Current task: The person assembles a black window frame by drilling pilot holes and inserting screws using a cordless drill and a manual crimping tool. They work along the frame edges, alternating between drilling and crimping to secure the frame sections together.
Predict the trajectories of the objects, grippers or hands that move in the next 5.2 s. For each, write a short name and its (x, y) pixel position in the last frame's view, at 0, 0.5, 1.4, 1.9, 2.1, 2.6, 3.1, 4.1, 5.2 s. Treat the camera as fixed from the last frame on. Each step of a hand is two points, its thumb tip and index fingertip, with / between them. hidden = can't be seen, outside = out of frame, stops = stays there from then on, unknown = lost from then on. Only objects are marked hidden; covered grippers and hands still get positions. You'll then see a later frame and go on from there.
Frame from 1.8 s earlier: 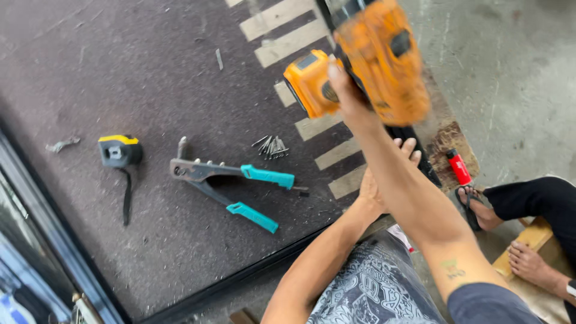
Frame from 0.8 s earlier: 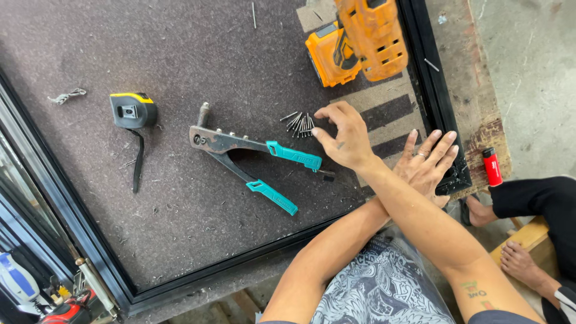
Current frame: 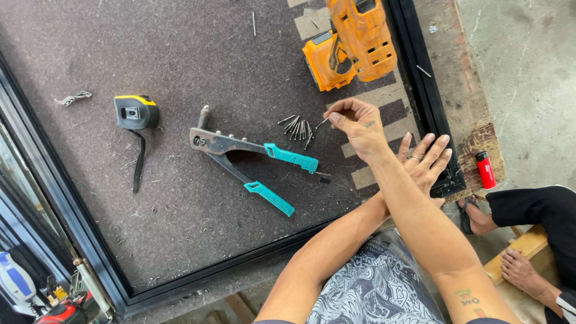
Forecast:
teal-handled rivet tool: (248, 160) (248, 160) (248, 160) (248, 160) (248, 160) (437, 254) (517, 260) (510, 235) (497, 226)
silver rivet: (322, 122) (446, 154) (459, 184) hidden hidden hidden (451, 189) hidden hidden
left hand: (437, 201)/(446, 149) (433, 202)/(440, 152) (443, 212)/(458, 159) (439, 208)/(449, 157) (450, 219)/(455, 166) (440, 198)/(446, 152) (432, 211)/(443, 161) stops
right hand: (332, 115)/(330, 108) (456, 153)/(464, 150) (462, 190)/(468, 187) (296, 196)/(298, 156) (237, 206)/(224, 152) outside/(482, 238) (496, 242)/(518, 205) (490, 234)/(511, 213) (463, 207)/(492, 198)

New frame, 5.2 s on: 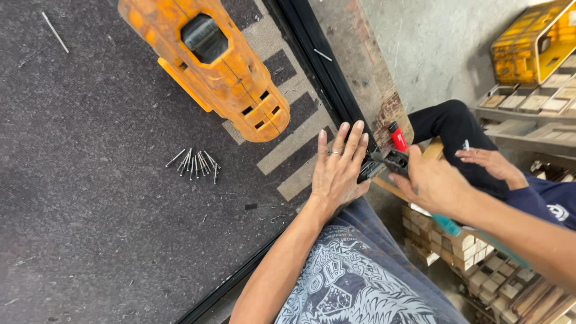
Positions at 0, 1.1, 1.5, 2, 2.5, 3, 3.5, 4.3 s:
teal-handled rivet tool: (423, 184) (394, 218) (389, 210) (415, 220) (398, 214) (385, 202) (384, 208) (390, 210)
left hand: (365, 181)/(365, 132) (368, 184)/(367, 136) (366, 184)/(367, 136) (380, 197)/(378, 161) (375, 171)/(400, 188) (372, 168)/(393, 181) stops
right hand: (392, 176)/(415, 159) (393, 258)/(387, 246) (377, 250)/(375, 240) (425, 247)/(431, 201) (395, 261)/(394, 223) (369, 248)/(366, 238) (377, 252)/(369, 238) (391, 256)/(395, 221)

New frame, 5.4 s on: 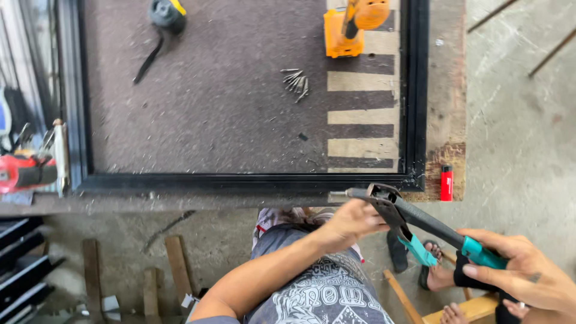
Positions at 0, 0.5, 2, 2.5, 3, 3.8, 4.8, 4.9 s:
teal-handled rivet tool: (419, 227) (365, 199) (239, 68) stops
black window frame: (248, 183) (248, 183) (307, 160) (310, 177) (317, 181) (261, 178) (251, 184) (250, 182)
red lighter: (446, 183) (446, 183) (446, 183) (478, 166) (337, 235) hidden hidden hidden
left hand: (371, 215)/(382, 204) (266, 190)/(279, 198) (161, 179)/(138, 166) (168, 193)/(150, 180) (169, 207)/(142, 196) (126, 207)/(93, 200) (122, 212)/(87, 198) (123, 212)/(86, 199)
right hand: (470, 271)/(462, 245) (405, 226)/(390, 197) (241, 172)/(231, 152) (491, 156)/(503, 158) (339, 229)/(338, 223) (282, 200)/(282, 193) (200, 199)/(183, 184) (200, 198)/(183, 184)

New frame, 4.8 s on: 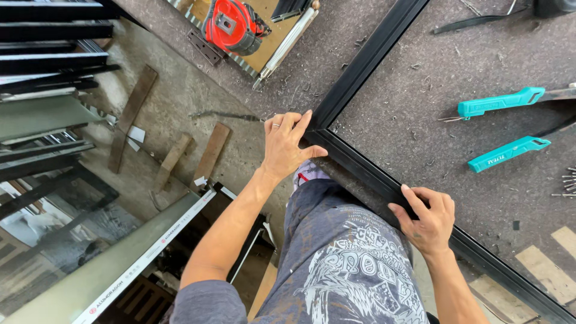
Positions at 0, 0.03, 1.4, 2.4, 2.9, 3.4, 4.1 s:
orange cordless drill: hidden hidden outside (397, 254) (393, 248) (379, 251) (377, 261)
black window frame: (455, 241) (454, 239) (442, 256) stops
left hand: (327, 153)/(309, 111) (326, 153)/(308, 111) (334, 168)/(324, 136) (338, 173)/(329, 147) (336, 172)/(331, 149) (331, 171)/(330, 152) (328, 169)/(330, 153)
right hand: (391, 203)/(402, 184) (390, 203)/(401, 184) outside (373, 255)/(391, 240) (367, 250)/(383, 228) (362, 261)/(377, 237) (360, 272)/(383, 256)

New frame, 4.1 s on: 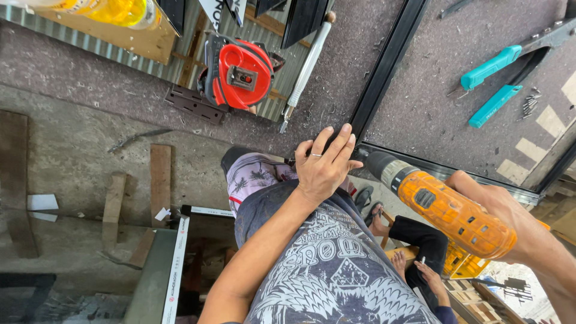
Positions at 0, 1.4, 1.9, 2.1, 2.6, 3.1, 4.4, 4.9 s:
orange cordless drill: (443, 207) hidden outside outside outside stops
teal-handled rivet tool: (517, 67) (517, 67) (517, 67) (517, 67) (517, 67) (517, 67) outside (570, 125)
silver rivet: hidden hidden hidden hidden (546, 49) (501, 89) (368, 129) (368, 129)
left hand: (362, 159)/(350, 138) (368, 159)/(351, 142) (358, 163)/(343, 144) (353, 160)/(338, 140) (352, 159)/(338, 140) (372, 153)/(356, 135) (379, 141)/(362, 121) (379, 143)/(361, 124)
right hand: (444, 231)/(451, 205) outside outside outside (565, 64)/outside (527, 98)/(527, 103) outside outside

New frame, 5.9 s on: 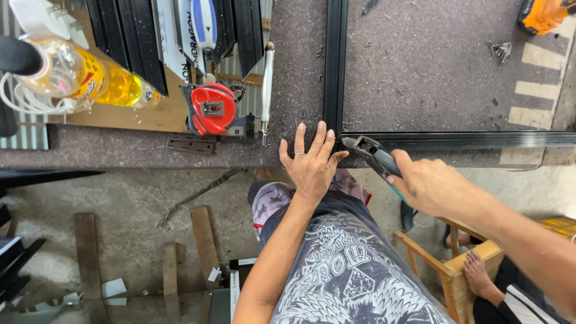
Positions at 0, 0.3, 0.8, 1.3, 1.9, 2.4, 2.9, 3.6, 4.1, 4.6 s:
teal-handled rivet tool: (383, 164) (389, 196) (382, 197) (378, 191) (382, 196) (380, 187) (377, 189) (374, 185) (386, 194) (405, 195)
left hand: (346, 150)/(330, 132) (346, 152)/(332, 134) (347, 152)/(332, 135) (348, 147)/(334, 128) (359, 155)/(387, 166) (358, 158)/(388, 172) (351, 156)/(380, 165) (350, 154)/(380, 165) (346, 158)/(375, 160) (390, 181)/(398, 180)
right hand: (390, 178)/(396, 157) (379, 189)/(383, 167) (393, 243)/(380, 209) (374, 224)/(372, 210) (384, 231)/(380, 217) (373, 229)/(375, 222) (376, 229)/(378, 221) (375, 222)/(373, 203) (404, 227)/(407, 194) (450, 239)/(432, 211)

